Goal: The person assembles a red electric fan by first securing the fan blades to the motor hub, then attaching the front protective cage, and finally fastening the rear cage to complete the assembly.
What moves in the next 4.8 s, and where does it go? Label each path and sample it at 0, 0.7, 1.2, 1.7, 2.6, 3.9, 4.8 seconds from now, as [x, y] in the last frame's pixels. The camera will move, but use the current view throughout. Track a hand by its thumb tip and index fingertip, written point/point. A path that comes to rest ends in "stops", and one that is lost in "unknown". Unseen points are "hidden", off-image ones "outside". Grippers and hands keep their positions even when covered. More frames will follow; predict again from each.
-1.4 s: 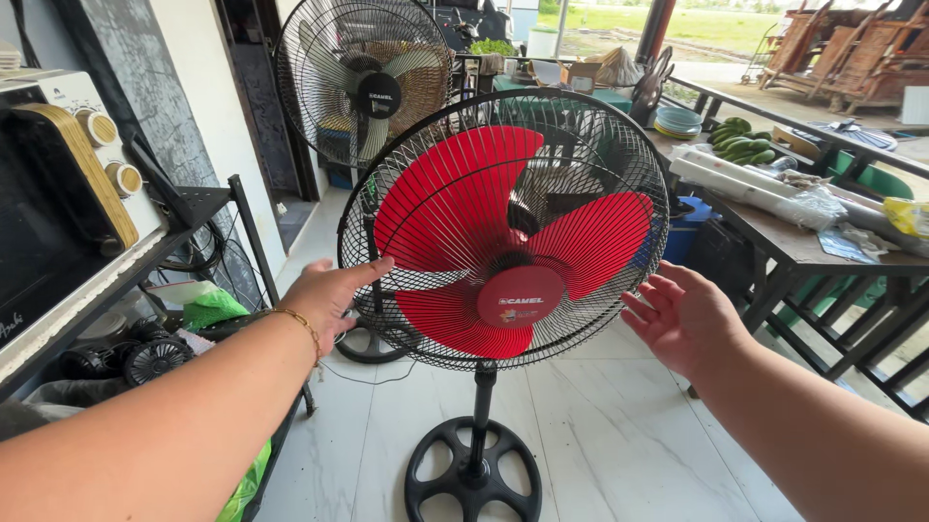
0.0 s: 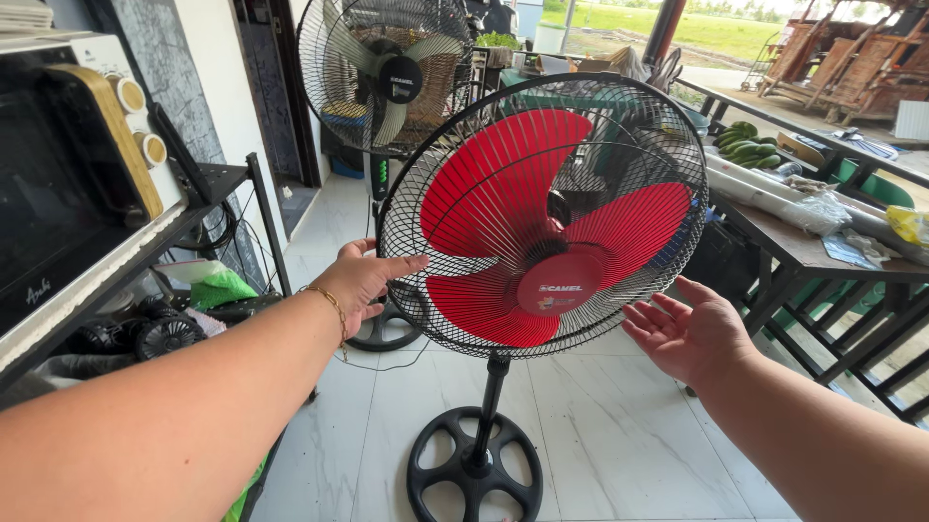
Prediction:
red-bladed pedestal fan: [547, 273] [544, 273] [547, 272] [524, 283] [429, 322] [444, 326] [485, 344]
left hand: [428, 264]/[374, 246] [431, 262]/[371, 259] [426, 265]/[388, 263] [394, 270]/[374, 275] [241, 343]/[241, 329] [253, 342]/[219, 340] [341, 325]/[290, 347]
right hand: [676, 279]/[650, 294] [683, 256]/[663, 274] [673, 255]/[663, 263] [647, 263]/[638, 272] [564, 282]/[556, 285] [595, 282]/[568, 307] [624, 250]/[577, 274]

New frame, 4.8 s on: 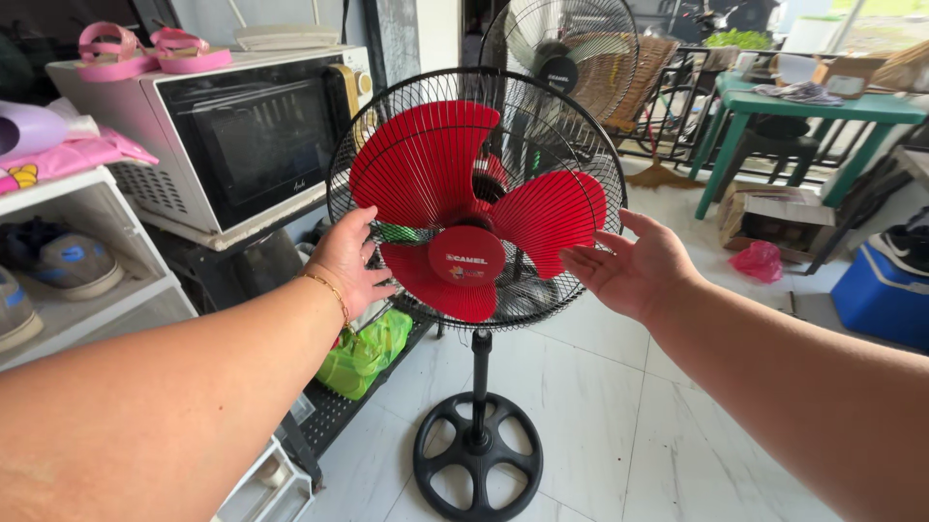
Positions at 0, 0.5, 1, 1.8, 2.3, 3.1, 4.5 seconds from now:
left hand: [373, 204]/[366, 227] [349, 191]/[386, 220] [370, 219]/[414, 242] [393, 215]/[429, 234] [392, 235]/[396, 271] [261, 237]/[379, 268] [351, 256]/[447, 279]
right hand: [623, 214]/[587, 232] [618, 231]/[585, 255] [640, 251]/[599, 274] [634, 249]/[590, 267] [608, 262]/[602, 293] [639, 269]/[557, 284] [708, 246]/[627, 274]

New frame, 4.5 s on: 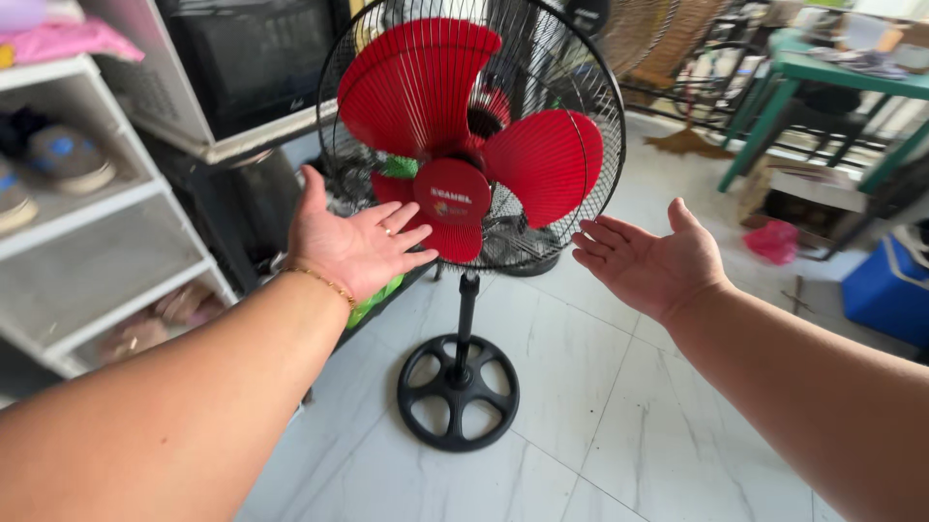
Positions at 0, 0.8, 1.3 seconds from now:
left hand: [297, 162]/[406, 206] [282, 278]/[413, 298] [256, 276]/[393, 287]
right hand: [675, 200]/[592, 223] [711, 288]/[616, 307] [714, 290]/[608, 308]

